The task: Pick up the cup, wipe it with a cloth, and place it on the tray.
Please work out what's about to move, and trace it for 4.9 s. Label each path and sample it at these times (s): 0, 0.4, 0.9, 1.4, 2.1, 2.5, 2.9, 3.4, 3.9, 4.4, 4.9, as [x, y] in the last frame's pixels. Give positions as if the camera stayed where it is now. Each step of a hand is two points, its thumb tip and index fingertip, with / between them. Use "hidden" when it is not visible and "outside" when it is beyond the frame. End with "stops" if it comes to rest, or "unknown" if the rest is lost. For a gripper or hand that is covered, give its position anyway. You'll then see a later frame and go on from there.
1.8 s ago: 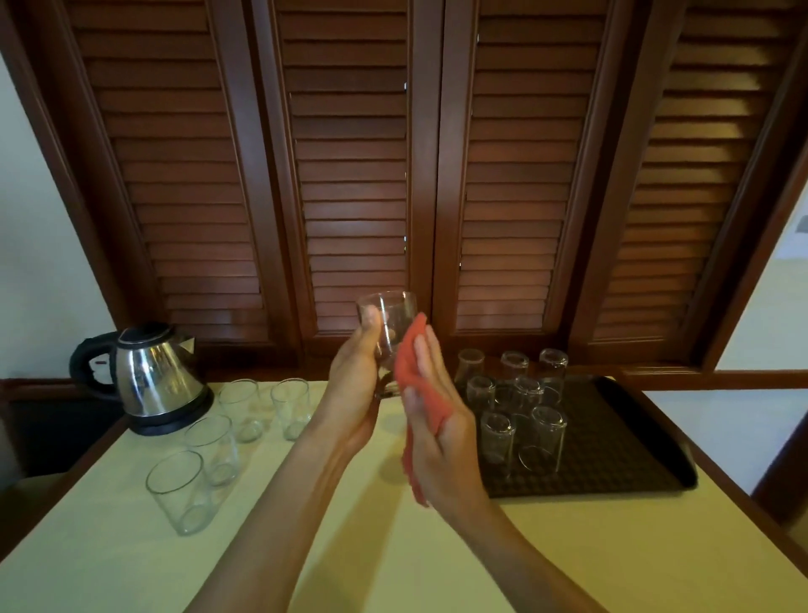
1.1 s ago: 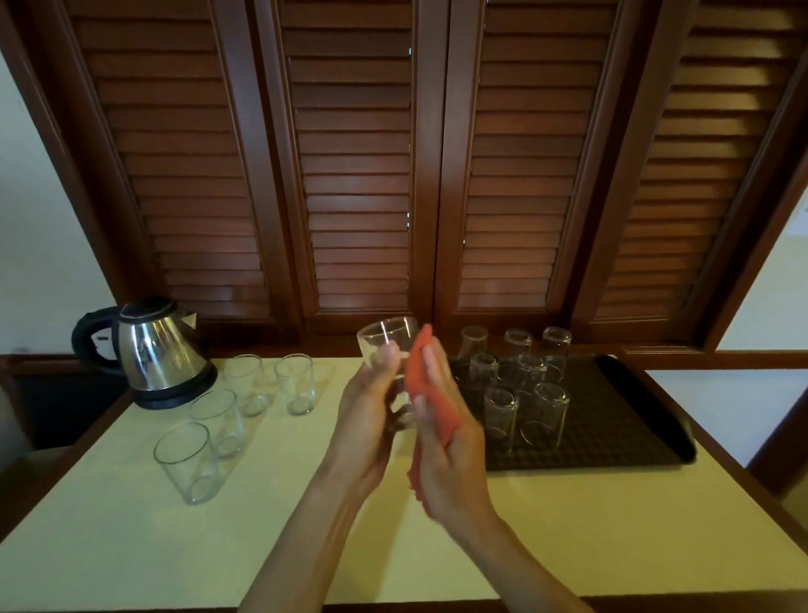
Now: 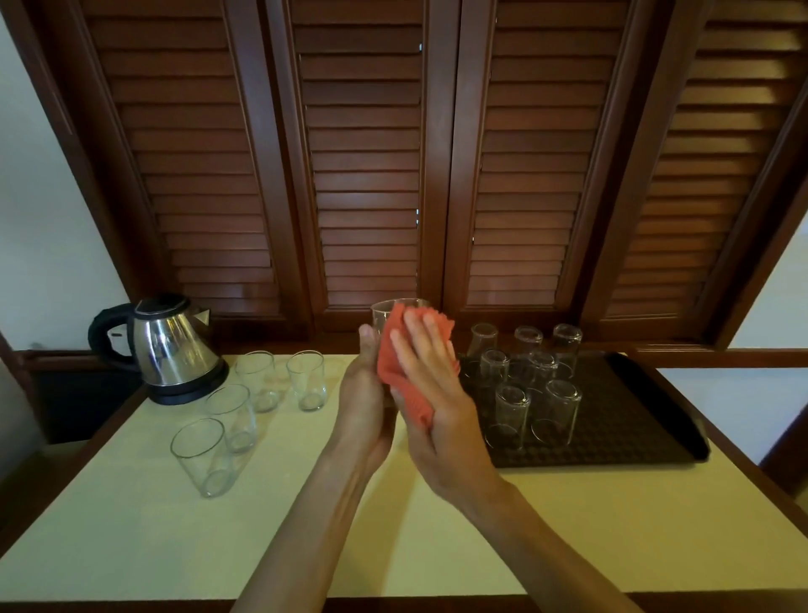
clear drinking glass: [396, 344] [394, 336] [411, 359] [390, 345] [399, 357] [397, 370] [402, 361] [381, 327] [396, 340] [397, 350] [394, 358]
red cloth: [409, 360] [421, 384] [447, 350] [428, 386] [433, 353] [427, 337] [438, 328] [423, 385] [425, 348] [425, 388] [418, 345]
left hand: [366, 330]/[420, 329] [384, 315]/[404, 307] [399, 325]/[424, 323] [367, 326]/[406, 318] [372, 333]/[414, 327] [366, 339]/[417, 341] [396, 329]/[426, 321] [358, 302]/[387, 305] [399, 336]/[423, 318] [385, 331]/[416, 327] [375, 332]/[414, 326]
right hand: [395, 377]/[403, 324] [406, 385]/[417, 326] [431, 337]/[449, 294] [412, 373]/[425, 323] [419, 344]/[438, 298] [412, 335]/[428, 287] [417, 328]/[436, 278] [408, 370]/[418, 319] [410, 345]/[430, 293] [411, 374]/[425, 322] [407, 348]/[419, 300]

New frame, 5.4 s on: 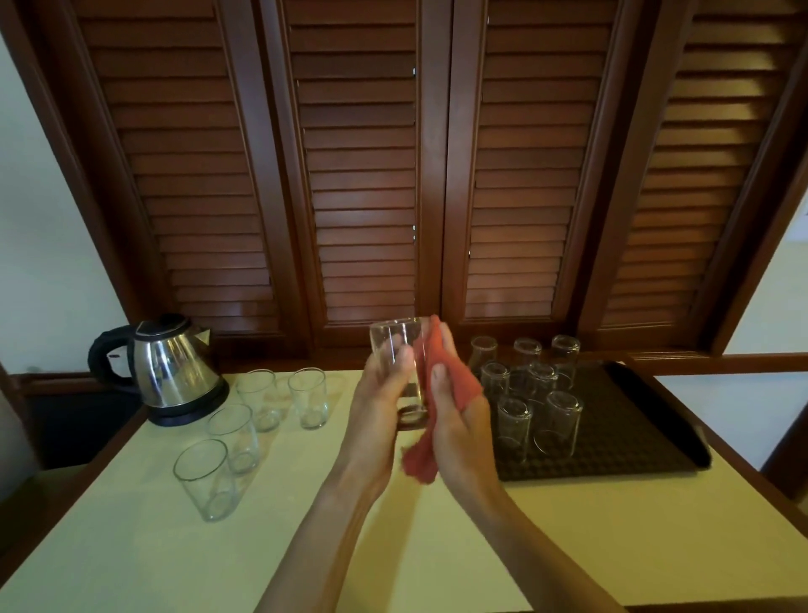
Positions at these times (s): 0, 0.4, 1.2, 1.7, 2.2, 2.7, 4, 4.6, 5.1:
clear drinking glass: [401, 372] [406, 376] [396, 370] [406, 391] [395, 371] [388, 341] [400, 341] [404, 373] [379, 343]
red cloth: [442, 389] [443, 364] [431, 411] [445, 388] [426, 417] [424, 431] [435, 410] [434, 357] [401, 390]
left hand: [402, 340]/[419, 330] [388, 349]/[431, 349] [386, 336]/[418, 336] [384, 355]/[421, 348] [389, 347]/[409, 330] [391, 328]/[368, 318] [416, 342]/[368, 316] [390, 370]/[422, 357] [359, 350]/[393, 340]
right hand: [426, 362]/[439, 320] [428, 346]/[439, 304] [410, 398]/[418, 343] [435, 360]/[442, 321] [423, 376]/[425, 341] [435, 382]/[413, 379] [463, 364]/[428, 367] [418, 347]/[430, 307] [391, 393]/[391, 342]

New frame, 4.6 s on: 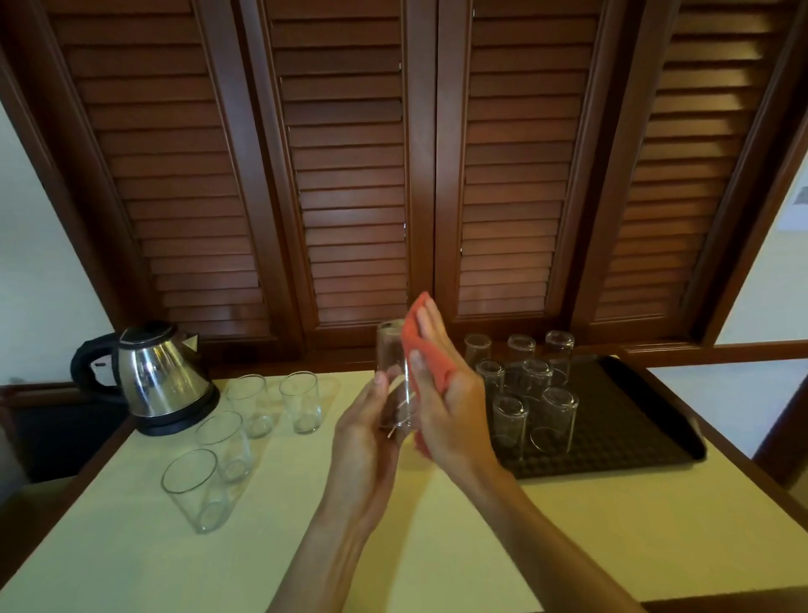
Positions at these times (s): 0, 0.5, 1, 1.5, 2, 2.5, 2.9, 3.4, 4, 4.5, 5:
clear drinking glass: [396, 377] [370, 346] [389, 370] [386, 366] [392, 337] [406, 362] [406, 365] [388, 355] [396, 369] [396, 371] [402, 366]
red cloth: [427, 360] [393, 395] [433, 394] [415, 366] [417, 393] [445, 371] [442, 368] [424, 416] [421, 363] [426, 402] [434, 391]
left hand: [382, 375]/[414, 360] [349, 355]/[384, 342] [374, 377]/[398, 352] [378, 356]/[406, 339] [375, 324]/[400, 318] [406, 350]/[434, 343] [385, 351]/[422, 341] [377, 341]/[394, 327] [382, 350]/[417, 336] [370, 348]/[404, 339] [381, 334]/[406, 334]
right hand: [409, 350]/[421, 308] [382, 399]/[382, 346] [409, 365]/[403, 327] [401, 357]/[408, 309] [400, 382]/[407, 330] [436, 345]/[433, 306] [430, 338]/[434, 300] [411, 388]/[420, 341] [408, 361]/[414, 313] [415, 366]/[407, 334] [427, 356]/[409, 346]

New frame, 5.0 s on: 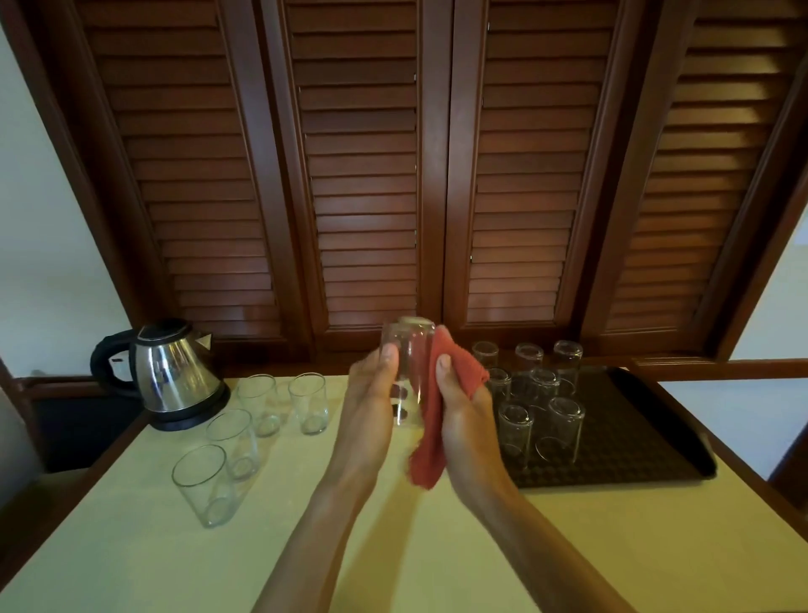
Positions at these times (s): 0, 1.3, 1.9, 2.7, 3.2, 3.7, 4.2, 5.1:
clear drinking glass: [408, 369] [413, 371] [398, 361] [396, 368] [397, 373] [397, 376] [382, 378] [411, 405]
red cloth: [439, 394] [445, 401] [436, 406] [421, 442] [438, 443] [418, 454] [462, 479] [446, 381]
left hand: [389, 337]/[413, 338] [419, 364]/[420, 359] [393, 341]/[406, 329] [392, 356]/[411, 379] [392, 378]/[401, 365] [397, 386]/[407, 377] [390, 383]/[380, 360] [399, 369]/[429, 360]
right hand: [433, 360]/[416, 350] [438, 365]/[432, 341] [426, 366]/[417, 341] [386, 433]/[380, 394] [451, 382]/[405, 390] [397, 452]/[384, 369] [464, 457]/[428, 425] [425, 363]/[419, 325]

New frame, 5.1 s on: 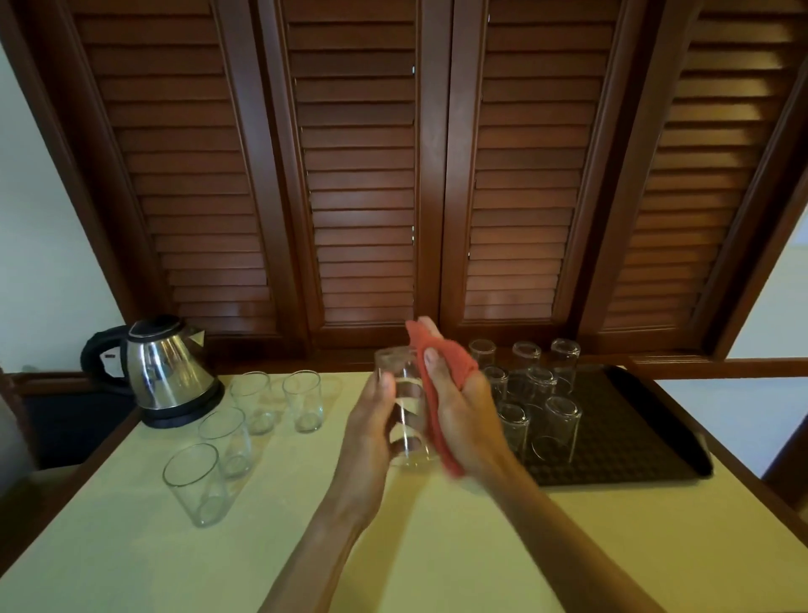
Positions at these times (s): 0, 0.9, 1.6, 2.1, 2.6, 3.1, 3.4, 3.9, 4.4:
clear drinking glass: [405, 406] [451, 417] [600, 353] [585, 383] [585, 390] stops
red cloth: [441, 382] [488, 384] [640, 477] [642, 477] [640, 478] [641, 478] [641, 482] [477, 493] [419, 507]
left hand: [393, 369]/[424, 360] [484, 429]/[472, 370] [621, 340]/[590, 326] [608, 387]/[579, 360] [607, 394]/[577, 364] [613, 393]/[576, 362] [572, 340]/[550, 332] [363, 372]/[355, 368] [323, 405]/[280, 405]
right hand: [420, 364]/[414, 323] [477, 370]/[451, 353] [616, 472]/[596, 455] [620, 479]/[597, 458] [608, 482]/[597, 457] [608, 482]/[599, 456] [605, 490]/[599, 463] [456, 529]/[448, 482] [394, 523]/[387, 497]

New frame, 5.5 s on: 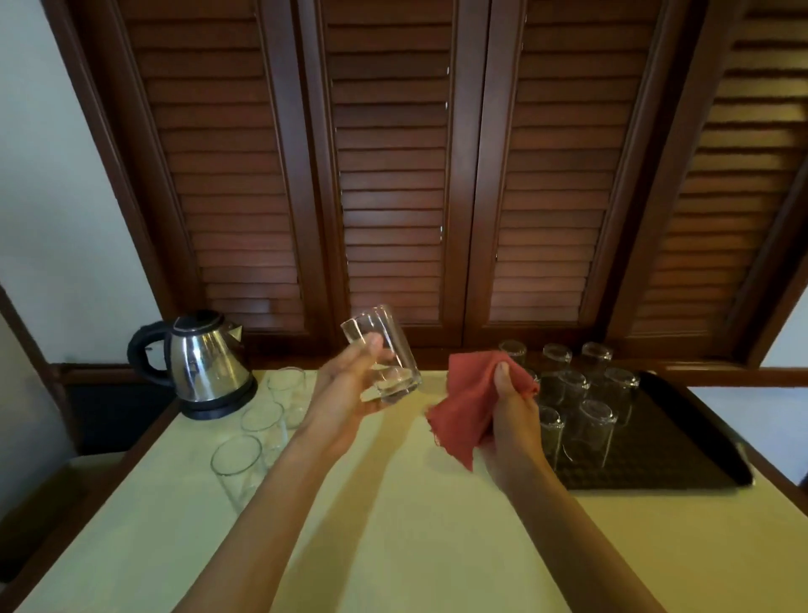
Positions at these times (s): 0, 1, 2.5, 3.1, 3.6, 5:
red cloth: [472, 402] [419, 425] [460, 355] [477, 362] [452, 414] [446, 394]
clear drinking glass: [381, 354] [385, 326] [417, 343] [430, 362] [420, 361] [413, 340]
left hand: [378, 338]/[389, 339] [360, 298]/[406, 295] [428, 329]/[412, 330] [441, 337]/[433, 328] [432, 328]/[435, 330] [399, 308]/[423, 309]
right hand: [500, 361]/[493, 360] [400, 412]/[418, 341] [450, 329]/[466, 287] [469, 335]/[468, 297] [448, 387]/[466, 336] [439, 368]/[459, 318]

